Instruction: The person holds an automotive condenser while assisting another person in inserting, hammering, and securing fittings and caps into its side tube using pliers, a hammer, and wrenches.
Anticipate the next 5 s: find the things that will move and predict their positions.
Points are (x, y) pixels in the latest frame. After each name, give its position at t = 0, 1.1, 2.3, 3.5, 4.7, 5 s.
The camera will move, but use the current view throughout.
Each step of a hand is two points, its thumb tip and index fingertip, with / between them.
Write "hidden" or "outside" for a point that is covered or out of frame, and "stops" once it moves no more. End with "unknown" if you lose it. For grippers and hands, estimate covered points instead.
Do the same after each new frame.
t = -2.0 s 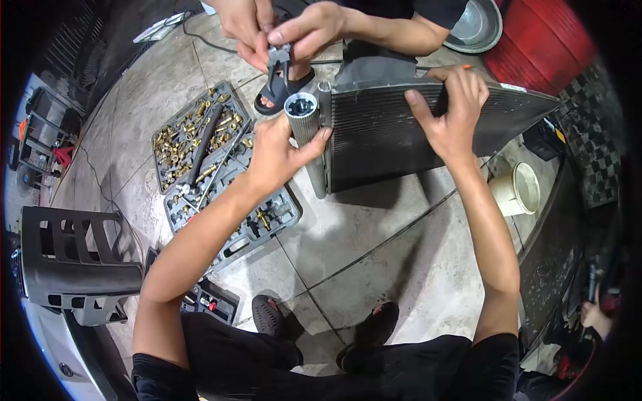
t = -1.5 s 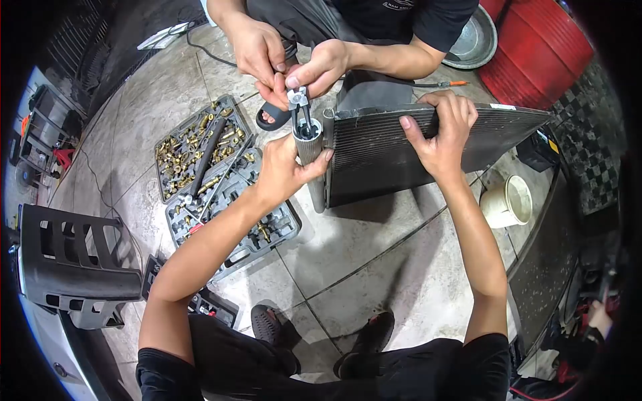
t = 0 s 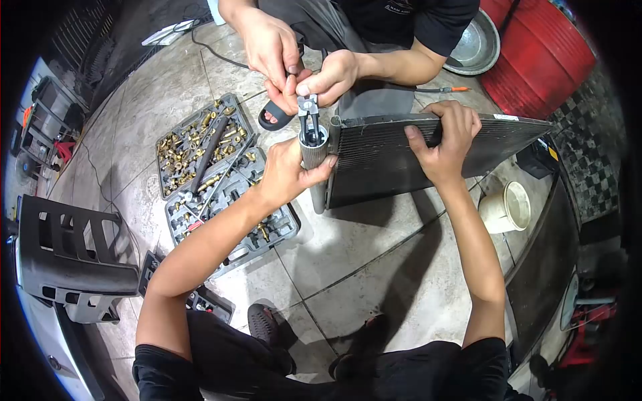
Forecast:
black finned automotive condenser: (401, 160) (403, 161) (459, 162) (455, 168) (443, 161) (440, 161)
left hand: (333, 162)/(321, 148) (331, 163)/(320, 152) (312, 142)/(304, 145) (318, 144)/(310, 140) (328, 147)/(316, 140) (318, 148)/(315, 136)

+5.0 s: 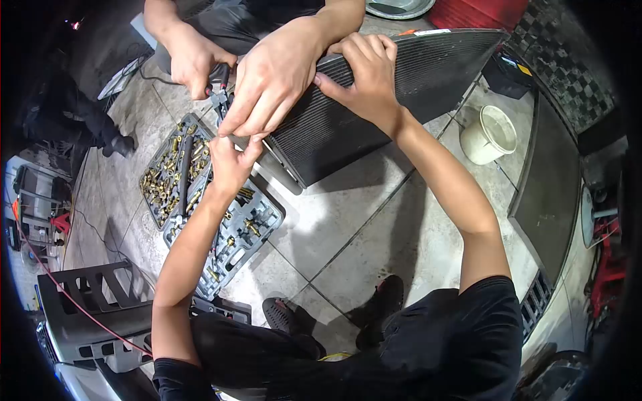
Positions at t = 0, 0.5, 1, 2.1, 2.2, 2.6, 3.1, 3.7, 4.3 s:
black finned automotive condenser: (373, 102) (349, 108) (347, 110) (347, 113) stops
left hand: (253, 134)/(248, 124) (263, 135)/(250, 126) stops

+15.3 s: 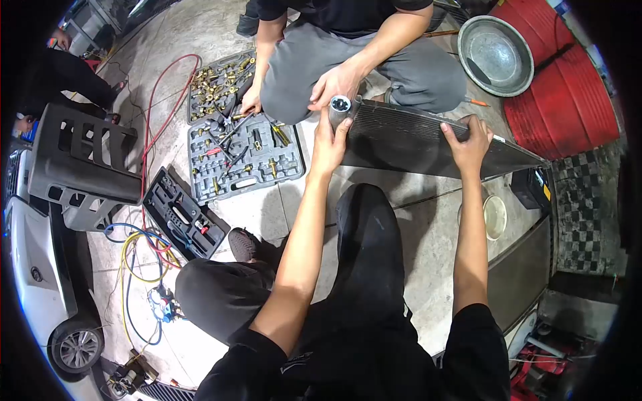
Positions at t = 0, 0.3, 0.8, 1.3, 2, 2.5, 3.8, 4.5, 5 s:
left hand: (349, 119)/(328, 98) (349, 119)/(328, 101) (350, 117)/(332, 99) (349, 117)/(338, 111) (349, 117)/(336, 105) stops

